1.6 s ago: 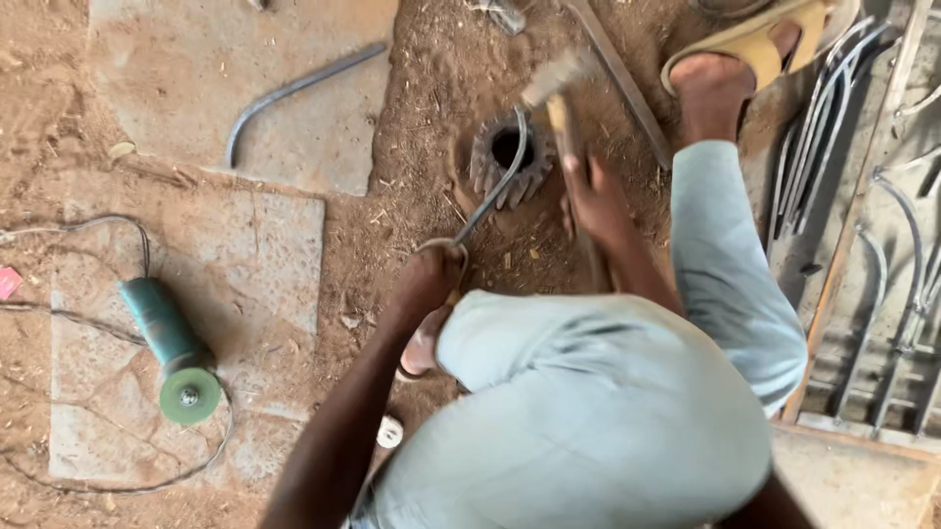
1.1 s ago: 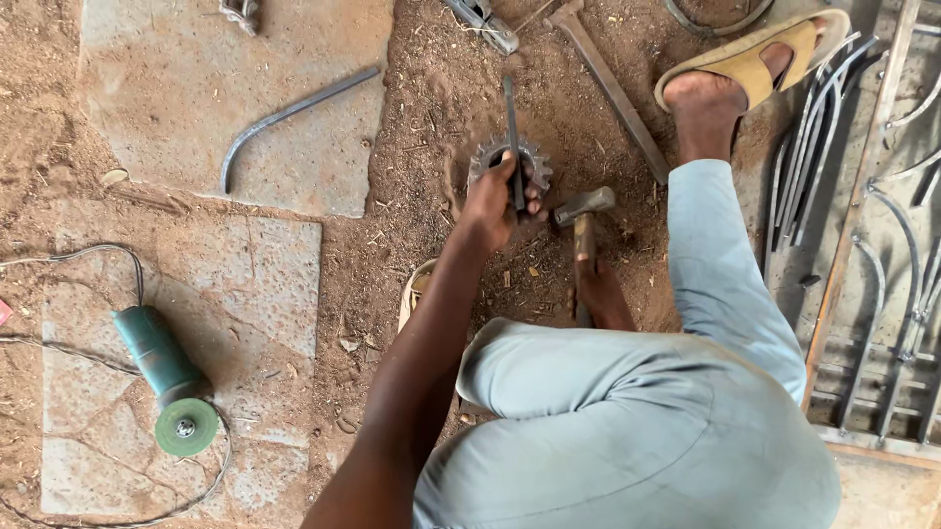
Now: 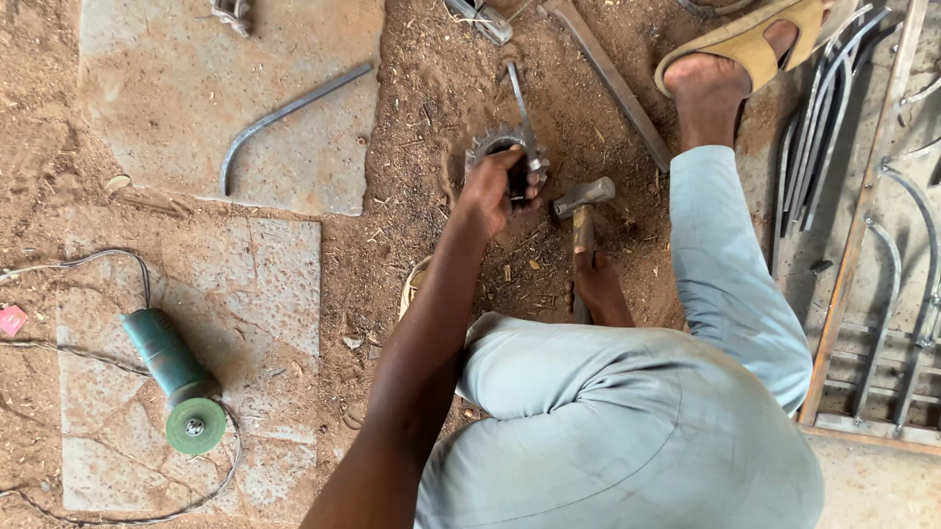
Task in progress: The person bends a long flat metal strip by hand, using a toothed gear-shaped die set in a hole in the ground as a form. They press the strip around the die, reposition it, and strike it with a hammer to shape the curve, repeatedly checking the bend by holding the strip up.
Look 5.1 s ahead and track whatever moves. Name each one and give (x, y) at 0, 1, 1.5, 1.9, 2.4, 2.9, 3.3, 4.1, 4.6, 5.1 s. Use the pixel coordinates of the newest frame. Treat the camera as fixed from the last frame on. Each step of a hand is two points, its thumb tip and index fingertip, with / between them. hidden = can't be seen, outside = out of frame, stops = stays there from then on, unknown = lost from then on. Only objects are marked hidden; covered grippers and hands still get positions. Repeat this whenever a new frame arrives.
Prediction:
curved metal strip: (525, 121) (505, 158) (506, 152) (501, 165) (509, 174) (503, 184) (499, 183) (337, 89) (269, 116) (297, 122)
wooden-handled hammer: (584, 238) (584, 238) (583, 220) (638, 119) (598, 102) (558, 109) (580, 160) (433, 242) stops
left hand: (516, 151)/(532, 161) (482, 237)/(489, 256) (472, 223)/(469, 234) (450, 251)/(446, 249) (462, 268)/(451, 258) (453, 259)/(444, 266) (454, 259)/(446, 258) (313, 227)/(304, 211) (222, 186)/(218, 181) (248, 192)/(241, 192)
right hand: (580, 249)/(576, 257) (582, 251)/(578, 256) (587, 249)/(588, 259) (606, 192)/(638, 157) (601, 163)/(616, 135) (567, 153)/(588, 129) (569, 174)/(586, 167) (383, 148)/(391, 157) (317, 95)/(321, 91) (325, 111)/(324, 110)

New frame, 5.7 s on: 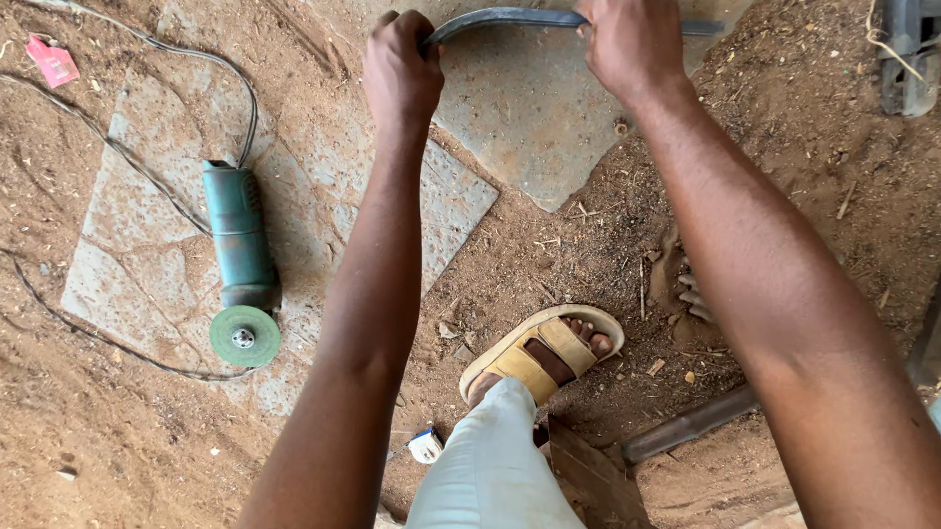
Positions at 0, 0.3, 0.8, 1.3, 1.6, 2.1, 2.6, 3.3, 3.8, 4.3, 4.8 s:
curved metal strip: (541, 15) (534, 17) (535, 15) (543, 13) (544, 12) (538, 11) (540, 11) (535, 17) (536, 22) (541, 50) (531, 50)
curved metal strip: (541, 21) (535, 22) (535, 21) (542, 18) (544, 18) (538, 18) (539, 18) (533, 23) (534, 28) (539, 53) (529, 56)
left hand: (434, 38)/(427, 40) (422, 44)/(418, 45) (392, 57)/(394, 49) (408, 49)/(405, 47) (418, 47)/(412, 42) (416, 47)/(414, 40) (421, 55)/(418, 40) (419, 76)/(412, 73) (416, 81)/(410, 86) (430, 131)/(424, 134) (422, 131)/(417, 131)
right hand: (583, 16)/(586, 12) (574, 22)/(571, 8) (661, 33)/(666, 17) (692, 28)/(695, 29) (695, 34)/(697, 31) (667, 33)/(672, 20) (668, 31)/(671, 19) (675, 28)/(678, 18) (672, 28)/(673, 18) (673, 25)/(672, 22) (661, 28)/(658, 20)

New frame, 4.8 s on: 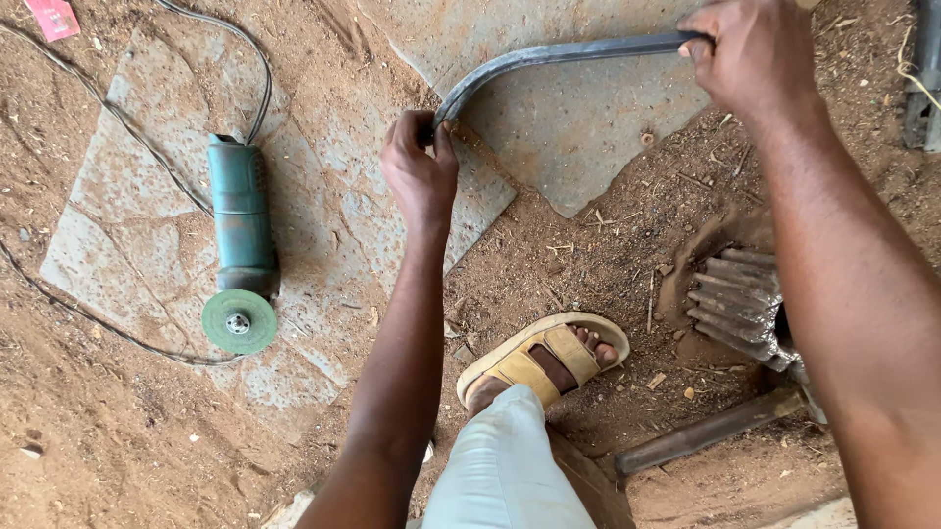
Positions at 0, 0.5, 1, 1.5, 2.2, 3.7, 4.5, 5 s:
curved metal strip: (559, 51) (556, 54) (570, 69) (671, 108) (728, 18) (768, 257) (726, 259) (710, 255)
curved metal strip: (559, 57) (555, 58) (598, 57) stops
wooden-handled hammer: (728, 423) (728, 423) (728, 423) (728, 423) (728, 423) outside (850, 401) outside
left hand: (440, 124)/(435, 123) (447, 131)/(437, 133) (436, 60)/(424, 63) (620, 186)/(633, 188) (687, 69)/(742, 83) (650, 298)/(631, 300) (625, 305)/(600, 314) (598, 307)/(572, 311)
right hand: (690, 42)/(688, 33) (688, 52)/(688, 39) (726, 118)/(724, 114) (664, 242)/(668, 211) (728, 400)/(740, 397) (880, 460)/(912, 443) (818, 393)/(854, 379) outside

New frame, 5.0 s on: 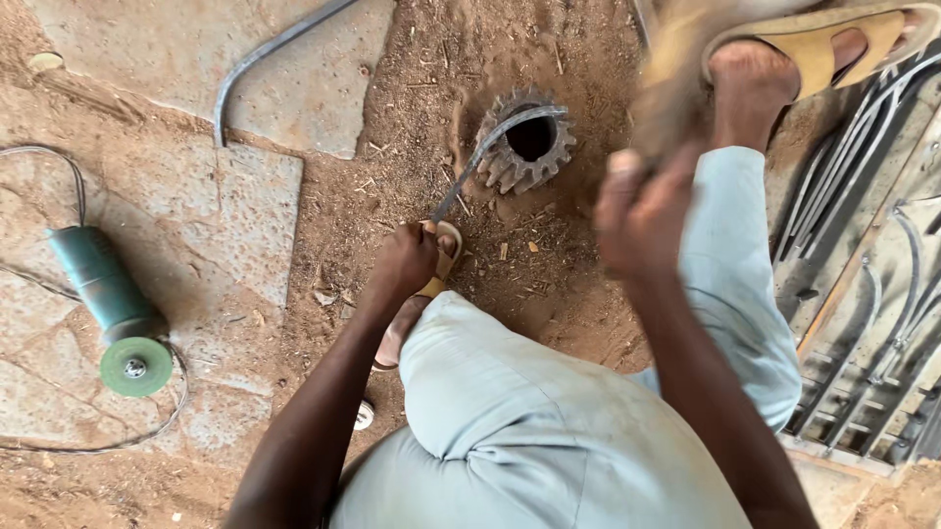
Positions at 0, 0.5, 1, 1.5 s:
curved metal strip: (487, 143) (477, 141) (454, 122) (284, 42)
wooden-handled hammer: (669, 96) (746, 77) (589, 174) (571, 232)
left hand: (430, 225)/(422, 242) (423, 217)/(417, 237) (407, 196)/(408, 218) (376, 164)/(397, 156)
right hand: (610, 165)/(642, 117) (688, 135)/(742, 74) (577, 185)/(586, 182) (410, 169)/(408, 138)

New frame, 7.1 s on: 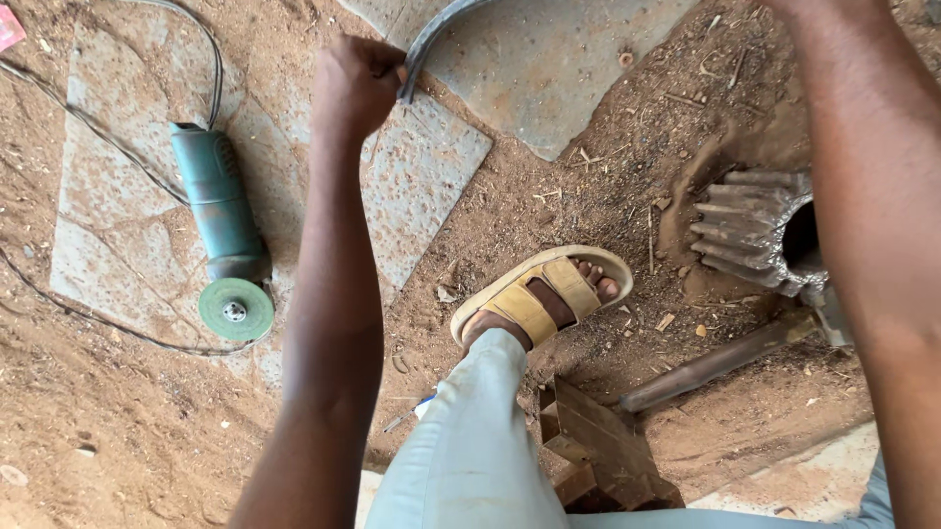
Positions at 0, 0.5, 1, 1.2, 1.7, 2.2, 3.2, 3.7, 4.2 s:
curved metal strip: (456, 7) (460, 4) outside outside outside outside outside outside outside
curved metal strip: (456, 13) (460, 8) outside outside outside outside outside outside outside
left hand: (394, 65)/(401, 53) (400, 82)/(404, 82) (395, 43)/(390, 35) (400, 46)/(394, 36) (419, 54)/(404, 44) (424, 49)/(414, 46) (411, 29)/(402, 29) (407, 9)/(399, 15) (411, 23)/(398, 13)

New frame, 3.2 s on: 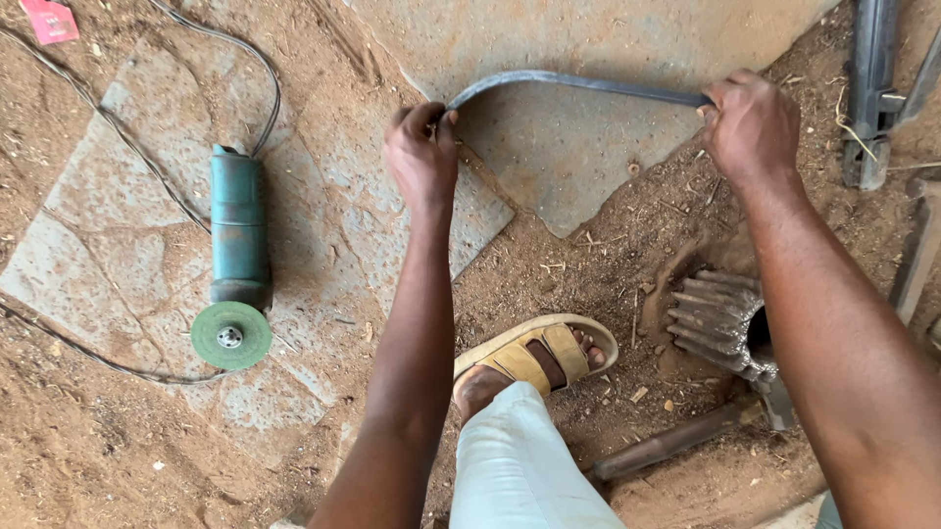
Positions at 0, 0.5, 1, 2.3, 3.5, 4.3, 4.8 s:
curved metal strip: (570, 79) (570, 73) (565, 71) (569, 72) (574, 73) (585, 75) (791, 87)
left hand: (448, 112)/(439, 109) (448, 96)/(440, 99) (447, 107)/(437, 96) (447, 111)/(440, 98) (552, 293)/(557, 273) (537, 265)/(539, 247) (637, 201)/(621, 172)
right hand: (708, 102)/(713, 94) (714, 98)/(711, 90) (712, 97)/(712, 89) (712, 103)/(716, 91) (583, 256)/(583, 248) (484, 82)/(479, 70) (914, 72)/outside

